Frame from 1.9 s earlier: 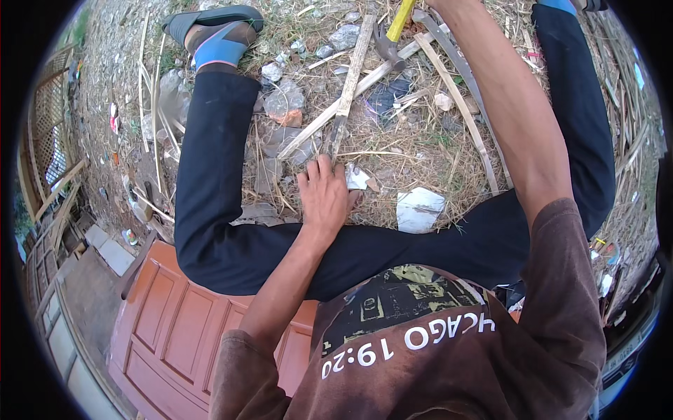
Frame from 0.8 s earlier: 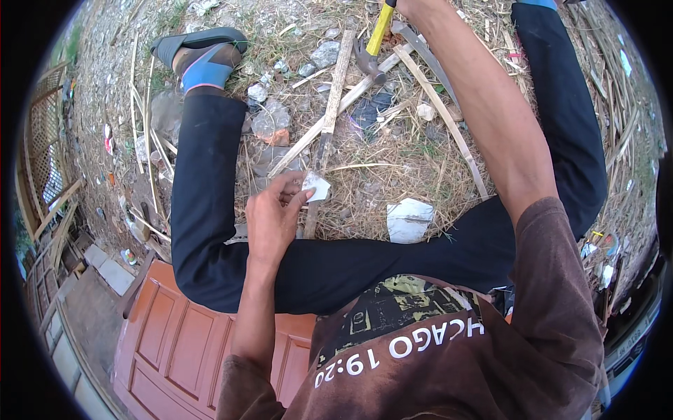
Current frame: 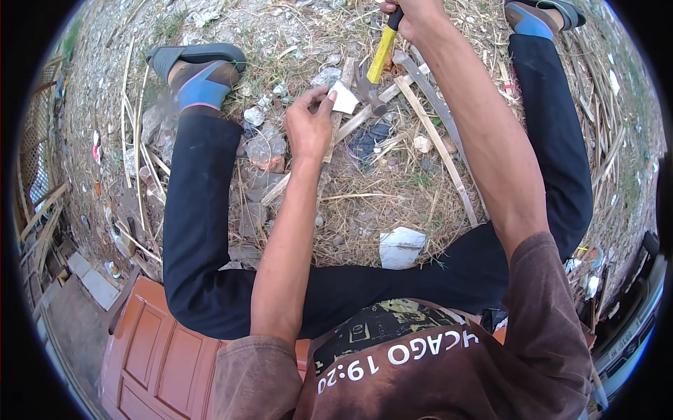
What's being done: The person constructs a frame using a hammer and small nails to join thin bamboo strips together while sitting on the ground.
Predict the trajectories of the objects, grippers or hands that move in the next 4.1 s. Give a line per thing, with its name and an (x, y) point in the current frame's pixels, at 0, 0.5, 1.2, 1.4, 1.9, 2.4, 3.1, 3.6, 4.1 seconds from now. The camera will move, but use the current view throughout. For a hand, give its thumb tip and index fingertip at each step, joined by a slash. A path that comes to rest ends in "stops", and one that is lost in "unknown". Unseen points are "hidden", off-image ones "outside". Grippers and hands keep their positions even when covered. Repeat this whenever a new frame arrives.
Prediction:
claw hammer with yellow and black handle: (385, 46) (363, 51) (396, 60) (371, 59) (356, 44) (342, 57) (335, 62) stops
small white tile shard: (344, 99) (337, 103) (353, 114) (358, 119) (350, 118) (340, 129) (330, 135) (333, 135) (330, 126)
short bamboo strip: (340, 113) (336, 123) (340, 124) (343, 120) (352, 113) (360, 105) (349, 117) stops
left hand: (332, 97)/(324, 89) (338, 148)/(325, 128) (360, 120)/(342, 107) (356, 124)/(341, 114) (349, 117)/(337, 115) (337, 122)/(330, 120) (325, 131)/(319, 128) (325, 126)/(317, 125) (327, 141)/(312, 124)

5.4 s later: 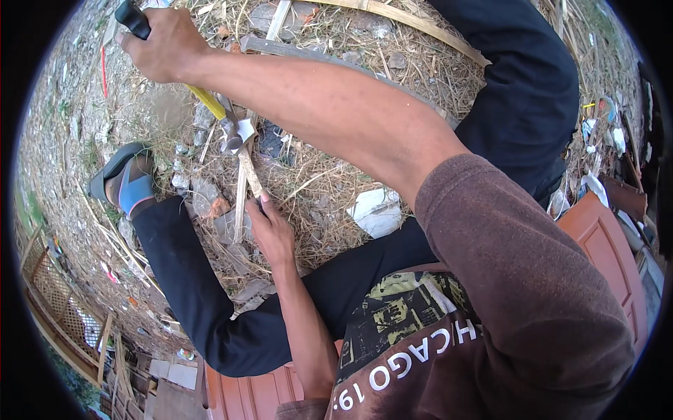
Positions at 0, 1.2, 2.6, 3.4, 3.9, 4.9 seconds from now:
claw hammer with yellow and black handle: (200, 93) (206, 88) (197, 78) (244, 84) (242, 85) (238, 90)
small white tile shard: (245, 130) (245, 130) (241, 128) (265, 144) (265, 150) (260, 146)
short bamboo strip: (244, 156) (236, 125) (230, 124) (258, 139) (259, 145) (257, 147)
left hand: (263, 196)/(265, 203) (245, 145)/(234, 142) (236, 143)/(229, 143) (268, 160)/(259, 154) (269, 165)/(261, 158) (268, 161)/(255, 154)
right hand: (119, 50)/(137, 50) (145, 18)/(154, 27) (138, 9)/(148, 21) outside/(223, 12) outside/(227, 16) outside/(217, 15)

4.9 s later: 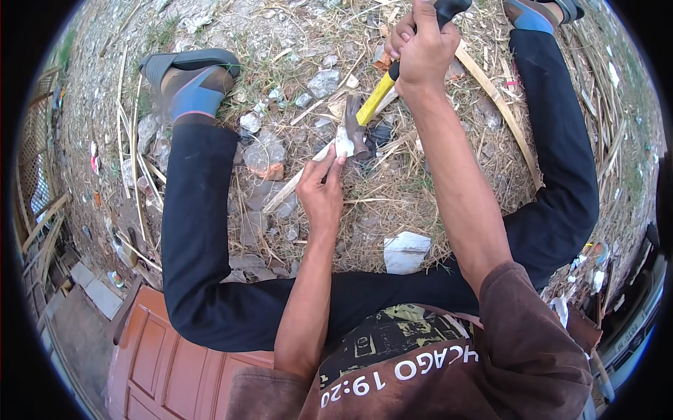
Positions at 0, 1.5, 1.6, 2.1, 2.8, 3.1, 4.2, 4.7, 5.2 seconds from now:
claw hammer with yellow and black handle: (380, 91) (363, 84) (362, 85) (358, 92) (351, 83) (345, 74) (466, 144) (459, 147) (411, 120)
small white tile shard: (344, 144) (345, 152) (346, 151) (350, 150) (349, 153) (352, 150) (347, 148) (327, 145) (328, 142)
short bamboo strip: (339, 142) (337, 148) (337, 146) (337, 144) (337, 146) (329, 154) (332, 130) (323, 148) (328, 137)
left hand: (341, 160)/(333, 147) (341, 164)/(333, 152) (340, 161)/(332, 149) (338, 160)/(329, 148) (341, 162)/(332, 150) (338, 160)/(331, 149) (351, 154)/(334, 137) (317, 137)/(304, 132) (324, 151)/(313, 172)
right hand: (426, 3)/(413, 23) outside/(372, 6) outside/(367, 4) outside/(358, 8) outside/(334, 12) outside/(329, 0) (496, 53)/(493, 67) (485, 57)/(482, 76) (448, 23)/(442, 37)

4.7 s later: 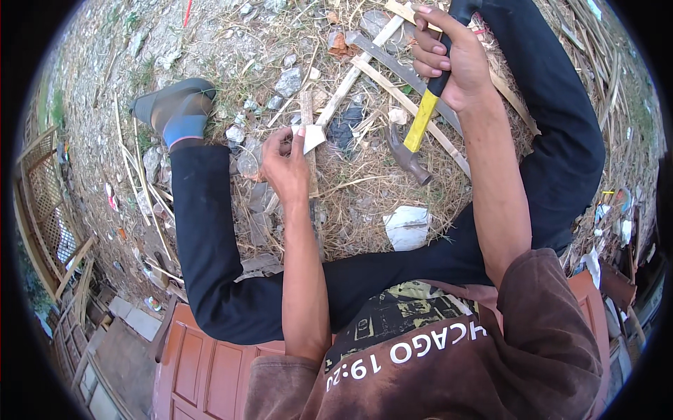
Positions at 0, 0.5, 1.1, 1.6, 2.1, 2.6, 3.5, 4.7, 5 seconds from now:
claw hammer with yellow and black handle: (426, 109) (371, 94) (301, 74) (286, 75) (285, 81) (283, 82) (278, 87) (276, 78) (280, 99)
small white tile shard: (311, 138) (311, 135) (317, 137) (307, 133) (306, 134) (304, 142) (299, 148) stops
short bamboo strip: (308, 142) (309, 130) (309, 129) (300, 127) hidden hidden hidden hidden hidden
left hand: (298, 133)/(287, 131) (308, 144)/(304, 166) (311, 147)/(305, 150) (301, 144)/(292, 146) (301, 143)/(292, 142) (296, 153)/(292, 151) (296, 155)/(293, 155) (296, 156)/(292, 157) (306, 155)/(300, 157)
right hand: (427, 11)/(428, 31) outside/(375, 7) outside/(273, 8) outside/(264, 11) outside/(258, 12) outside/(256, 15) (239, 1)/(246, 14) outside/(254, 1) (247, 2)/(248, 14)

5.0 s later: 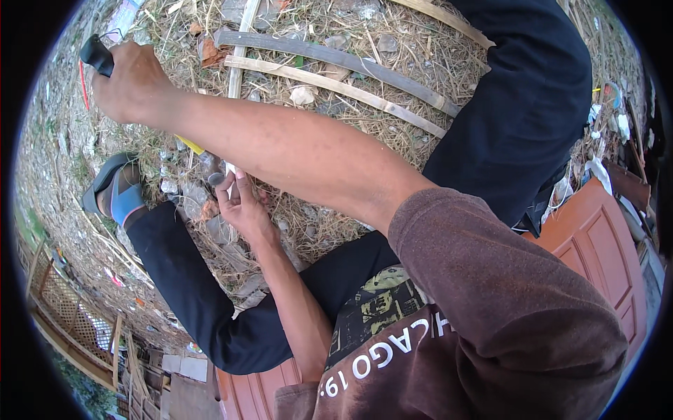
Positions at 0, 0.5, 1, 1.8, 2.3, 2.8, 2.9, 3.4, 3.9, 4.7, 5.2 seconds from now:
claw hammer with yellow and black handle: (181, 139) (201, 114) (222, 92) (229, 93) (236, 99) (225, 99) (226, 99) (223, 101) (226, 99) (227, 104) (227, 92)
small white tile shard: (231, 168) (256, 148) (258, 153) (271, 154) (269, 156) (270, 157) (270, 157) (269, 158) (269, 156) (267, 158) (264, 153)
short bamboo strip: hidden (242, 147) (249, 152) (259, 154) (261, 161) (261, 159) (262, 159) (260, 160) (260, 158) stops
left hand: (239, 172)/(238, 174) (250, 170)/(243, 168) (262, 165)/(259, 167) (272, 170)/(267, 173) (272, 171)/(264, 172) (274, 173)/(264, 173) (274, 174)/(265, 174) (272, 174)/(262, 174) (271, 170)/(266, 173) (270, 172)/(264, 172) (266, 171)/(261, 172)
right hand: (99, 77)/(111, 82) (124, 42)/(136, 56) (163, 11)/(172, 26) outside/(184, 15) outside/(195, 17) outside/(180, 21) outside/(180, 19) outside/(180, 19) outside/(178, 17) outside/(189, 17) outside

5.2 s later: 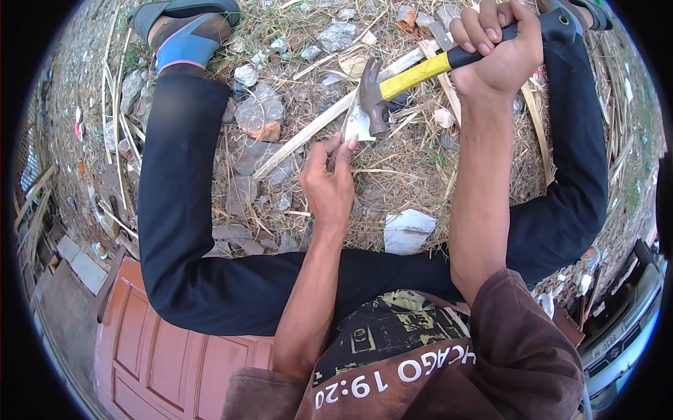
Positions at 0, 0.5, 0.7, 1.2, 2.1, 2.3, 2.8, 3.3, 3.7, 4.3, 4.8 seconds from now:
claw hammer with yellow and black handle: (429, 69) (436, 76) (422, 76) (410, 65) (416, 65) (420, 68) (416, 54) (478, 66) (502, 125) (489, 149) (465, 155)
small white tile shard: (360, 127) (361, 125) (361, 127) (363, 131) (374, 138) (377, 135) (391, 141) (371, 137) stops
short bamboo strip: (347, 124) (350, 118) (351, 121) (350, 126) (353, 128) (353, 125) (359, 127) (370, 118) (343, 109) (293, 64) (321, 71)
left hand: (350, 143)/(340, 140) (349, 142)/(339, 144) (354, 141)/(341, 132) (351, 148)/(345, 138) (356, 154)/(351, 144) (357, 154)/(353, 145) (365, 156)/(361, 149) (383, 145)/(366, 126) (348, 122)/(335, 118) (304, 75)/(294, 70) (323, 91)/(322, 85)
right hand: outside/(510, 23) outside/(502, 17) outside/(480, 13) outside outside outside outside (567, 22)/(563, 42) (598, 105)/(577, 116) (563, 154)/(550, 142) (507, 194)/(505, 183)

